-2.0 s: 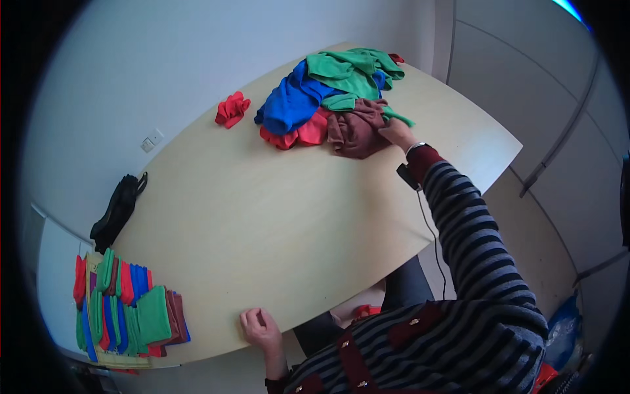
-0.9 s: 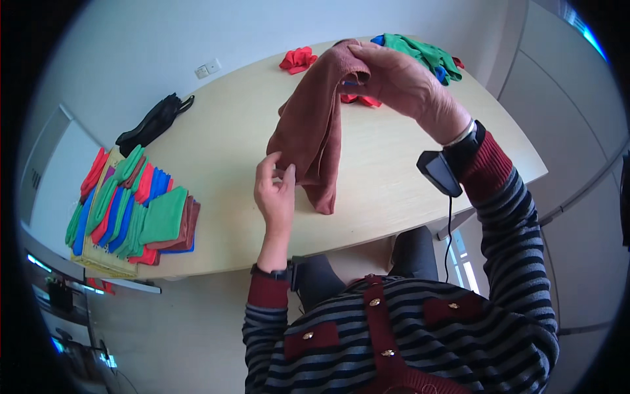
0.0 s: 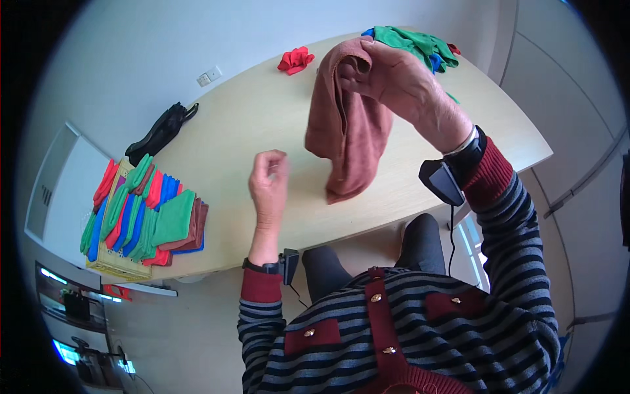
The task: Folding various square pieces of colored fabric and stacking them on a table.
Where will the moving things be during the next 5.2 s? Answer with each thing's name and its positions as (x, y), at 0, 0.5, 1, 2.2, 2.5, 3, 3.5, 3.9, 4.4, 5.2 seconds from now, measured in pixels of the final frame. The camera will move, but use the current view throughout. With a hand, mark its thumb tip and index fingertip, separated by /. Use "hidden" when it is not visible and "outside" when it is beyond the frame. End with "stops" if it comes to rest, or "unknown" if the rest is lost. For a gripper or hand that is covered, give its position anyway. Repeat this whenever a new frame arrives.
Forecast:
brown square cloth: (348, 123) (356, 130) (270, 114) (326, 171) (324, 169) (324, 168) (326, 165) (316, 174) (319, 179) (345, 180)
left hand: (282, 159)/(279, 156) (346, 154)/(334, 153) (197, 97)/(193, 99) (317, 245)/(315, 238) (319, 238)/(316, 233) (320, 220)/(315, 218) (319, 219)/(315, 216) (328, 217)/(324, 219) (341, 221)/(336, 221) (276, 218)/(272, 220)
right hand: (368, 41)/(354, 46) (367, 50)/(353, 53) (337, 32)/(328, 37) (334, 232)/(331, 224) (332, 210)/(330, 205) (326, 217)/(324, 214) (328, 218)/(325, 213) (335, 223)/(328, 212) (370, 210)/(367, 208) (415, 215)/(413, 209)

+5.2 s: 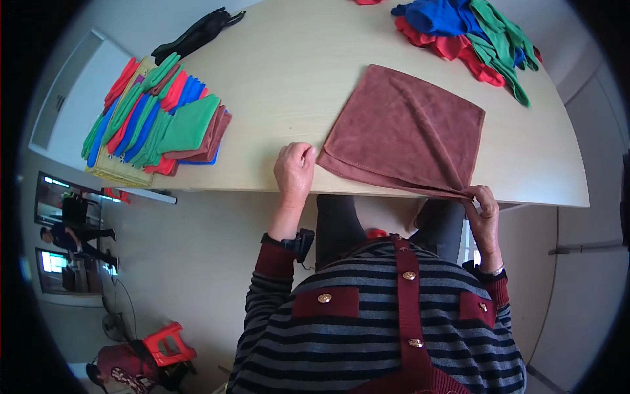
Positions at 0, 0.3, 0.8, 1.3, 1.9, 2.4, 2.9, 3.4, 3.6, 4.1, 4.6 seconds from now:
brown square cloth: (406, 133) (409, 134) (404, 139) (409, 137) (412, 121) (398, 138) (408, 147) (409, 148) (410, 146) (427, 133) (426, 102)
left hand: (314, 150)/(308, 151) (328, 138)/(324, 142) (316, 165)/(312, 164) (329, 184)/(326, 173) (300, 126)/(302, 118) (257, 91)/(257, 81) (264, 122)/(263, 118) (267, 130)/(265, 129) (255, 127)/(251, 123) (230, 105)/(237, 93) (243, 48)/(248, 45)
right hand: (465, 201)/(466, 195) (463, 203)/(464, 197) (463, 204)/(463, 198) (474, 189)/(474, 183) (500, 141)/(499, 133) (540, 111)/(536, 104) (552, 117)/(548, 110) (552, 126)/(549, 118) (550, 122)/(543, 115) (570, 110)/(565, 99) (546, 86)/(538, 73)

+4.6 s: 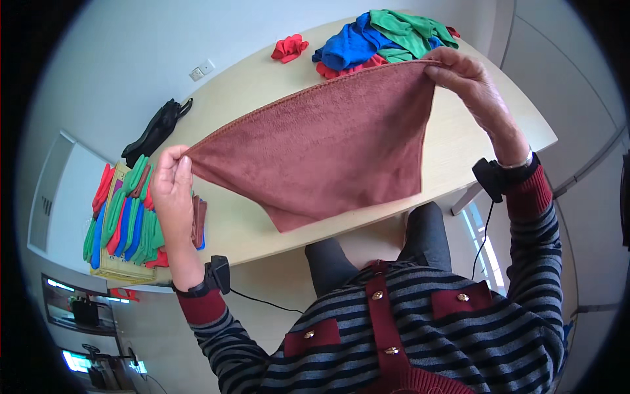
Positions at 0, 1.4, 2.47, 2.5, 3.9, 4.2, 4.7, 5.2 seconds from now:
brown square cloth: (330, 146) (334, 185) (336, 189) (336, 189) (336, 189) (336, 189) (336, 189) (334, 195)
left hand: (187, 158)/(189, 154) (268, 247)/(269, 243) (297, 157)/(285, 144) (293, 157)/(281, 145) (315, 212)/(300, 190) (323, 220)/(310, 198) (261, 243)/(242, 229) (279, 257)/(282, 240)
right hand: (427, 70)/(418, 62) (412, 216)/(404, 212) (356, 145)/(361, 124) (358, 144)/(363, 124) (347, 210)/(344, 183) (357, 202)/(356, 175) (435, 177)/(433, 153) (406, 206)/(388, 190)

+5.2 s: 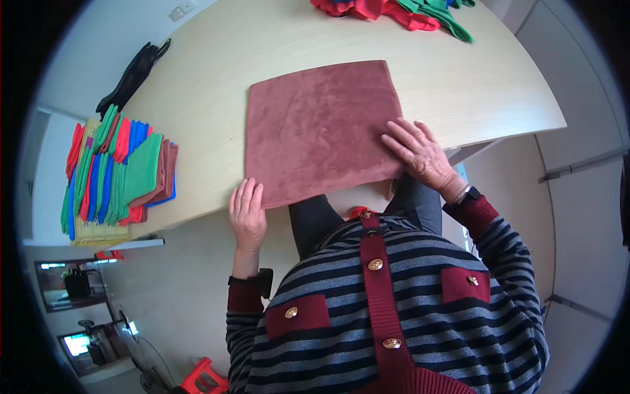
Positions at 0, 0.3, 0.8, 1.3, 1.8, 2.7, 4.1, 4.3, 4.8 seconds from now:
brown square cloth: (323, 133) (322, 135) (322, 111) (319, 108) (322, 115) (329, 118) (329, 123) stops
left hand: (256, 204)/(260, 184) (240, 208)/(246, 192) (243, 112)/(244, 110) (246, 109)/(246, 112) (254, 145)/(242, 134) (267, 153)/(243, 143) (325, 134)/(311, 107) (322, 133)/(311, 108) (263, 131)/(249, 114)
right hand: (405, 154)/(387, 132) (394, 174)/(378, 156) (389, 97)/(383, 93) (382, 79)/(381, 81) (397, 113)/(400, 95) (424, 119)/(422, 102) (347, 122)/(343, 92) (361, 117)/(363, 89) (367, 107)/(373, 77)

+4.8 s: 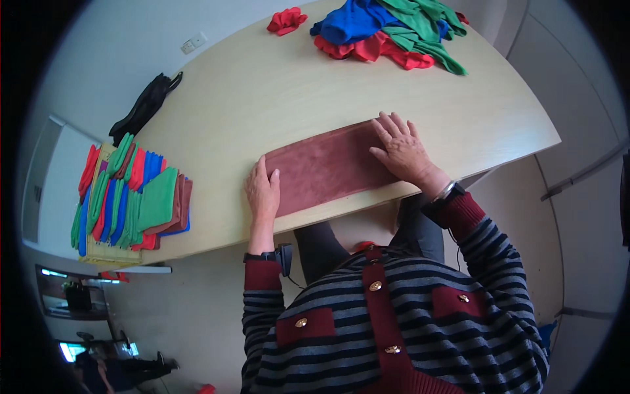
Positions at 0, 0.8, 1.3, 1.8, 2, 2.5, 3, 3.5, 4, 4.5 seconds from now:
left hand: (277, 171)/(264, 155) (284, 161)/(275, 158) (282, 166)/(260, 153) (276, 192)/(252, 178) (274, 194)/(251, 180) (308, 176)/(297, 154) unknown
right hand: (372, 149)/(377, 121) (376, 159)/(376, 134) unknown

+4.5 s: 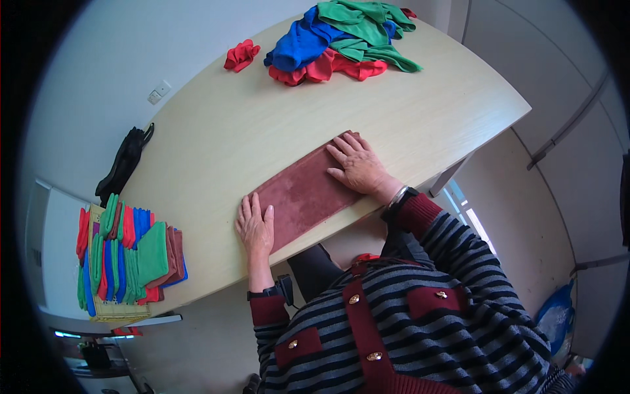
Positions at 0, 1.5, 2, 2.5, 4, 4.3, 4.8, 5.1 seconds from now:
brown square cloth: (307, 193) (309, 193) (300, 199) (319, 180) (327, 179) stops
left hand: (271, 207)/(254, 193) (260, 211)/(253, 205) (244, 221)/(246, 211) (283, 155)/(283, 152) (333, 190)/(306, 166) (325, 181)/(301, 159) (345, 193)/(322, 170) (343, 194)/(321, 171)
right hand: (331, 169)/(331, 144) (309, 185)/(304, 160) (298, 194)/(294, 170) (305, 198)/(300, 177) (322, 168)/(321, 145) (331, 173)/(328, 148) (338, 176)/(333, 151) (333, 179)/(327, 154)

